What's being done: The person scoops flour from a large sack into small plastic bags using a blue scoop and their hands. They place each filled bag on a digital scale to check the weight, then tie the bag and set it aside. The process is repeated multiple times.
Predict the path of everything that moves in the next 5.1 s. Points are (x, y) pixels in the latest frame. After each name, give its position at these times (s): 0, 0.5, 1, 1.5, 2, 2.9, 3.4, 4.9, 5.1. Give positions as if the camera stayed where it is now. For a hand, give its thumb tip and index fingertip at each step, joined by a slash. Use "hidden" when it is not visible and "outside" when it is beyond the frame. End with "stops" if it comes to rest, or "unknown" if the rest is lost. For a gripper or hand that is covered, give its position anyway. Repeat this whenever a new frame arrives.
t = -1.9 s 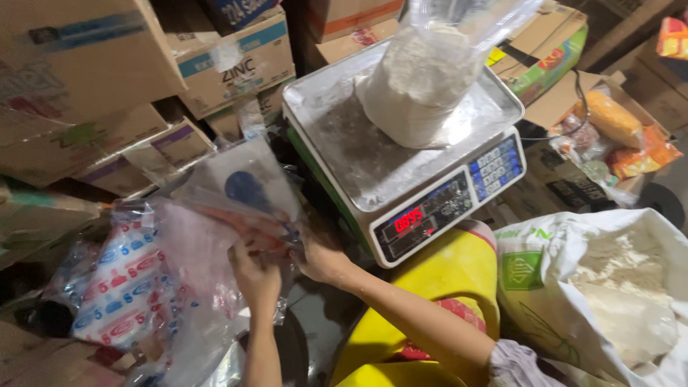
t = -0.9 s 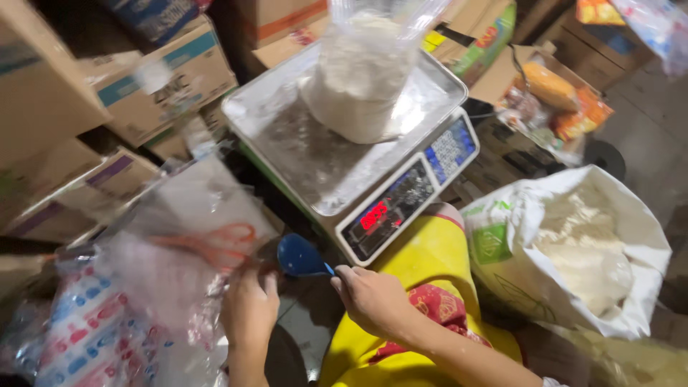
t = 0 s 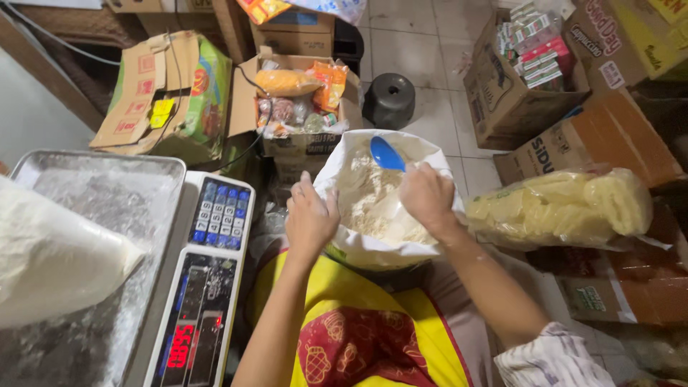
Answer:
blue plastic scoop: (389, 156) (360, 184) (369, 187) (398, 179) (402, 165) (179, 95) outside (336, 187) (381, 178)
left hand: (335, 191)/(303, 171) (325, 178)/(313, 169) (320, 158)/(302, 156) (329, 174)/(335, 176) (310, 166)/(325, 169) outside outside (274, 259)/(268, 238) (314, 254)/(298, 230)
right hand: (410, 178)/(411, 179) (372, 185)/(375, 191) (395, 190)/(397, 189) (432, 184)/(434, 180) (438, 169)/(438, 166) (241, 67)/(254, 79) outside (367, 173)/(372, 166) (400, 175)/(405, 174)

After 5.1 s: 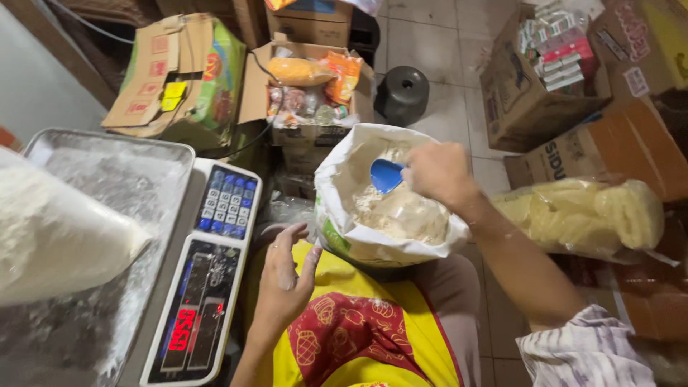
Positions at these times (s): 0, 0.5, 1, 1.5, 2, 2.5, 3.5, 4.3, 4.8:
blue plastic scoop: (388, 175) (369, 202) (387, 201) (403, 186) (350, 153) (21, 109) outside outside outside
left hand: (316, 249)/(301, 223) (344, 240)/(328, 222) (333, 241)/(325, 228) (330, 238)/(325, 225) (252, 225)/(258, 202) outside outside outside outside
right hand: (407, 174)/(412, 173) (378, 206)/(380, 203) (409, 204)/(410, 201) (431, 191)/(431, 188) (396, 147)/(393, 144) (124, 63)/(149, 65) outside (62, 144)/(75, 139) outside

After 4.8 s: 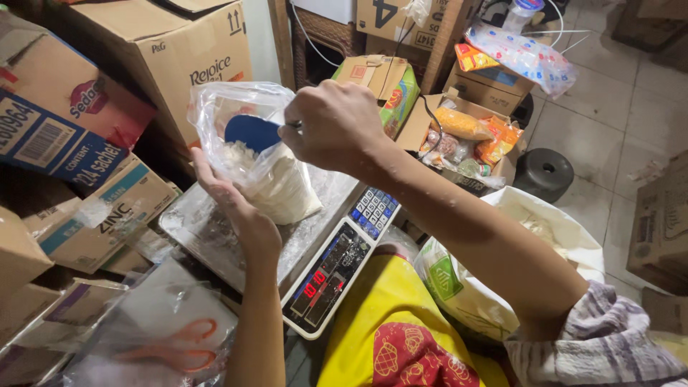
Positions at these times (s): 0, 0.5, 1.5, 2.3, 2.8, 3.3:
blue plastic scoop: (258, 133) (282, 123) (554, 223) (563, 224) stops
left hand: (214, 184)/(193, 150) (211, 212)/(184, 174) (410, 241)/(427, 227) (424, 246)/(439, 238) (431, 250)/(431, 241) (368, 249)/(364, 227)
right hand: (290, 130)/(299, 133) (329, 114)/(333, 111) (583, 242)/(594, 239) (562, 239)/(563, 239) (517, 237)/(518, 222) (424, 266)/(414, 249)

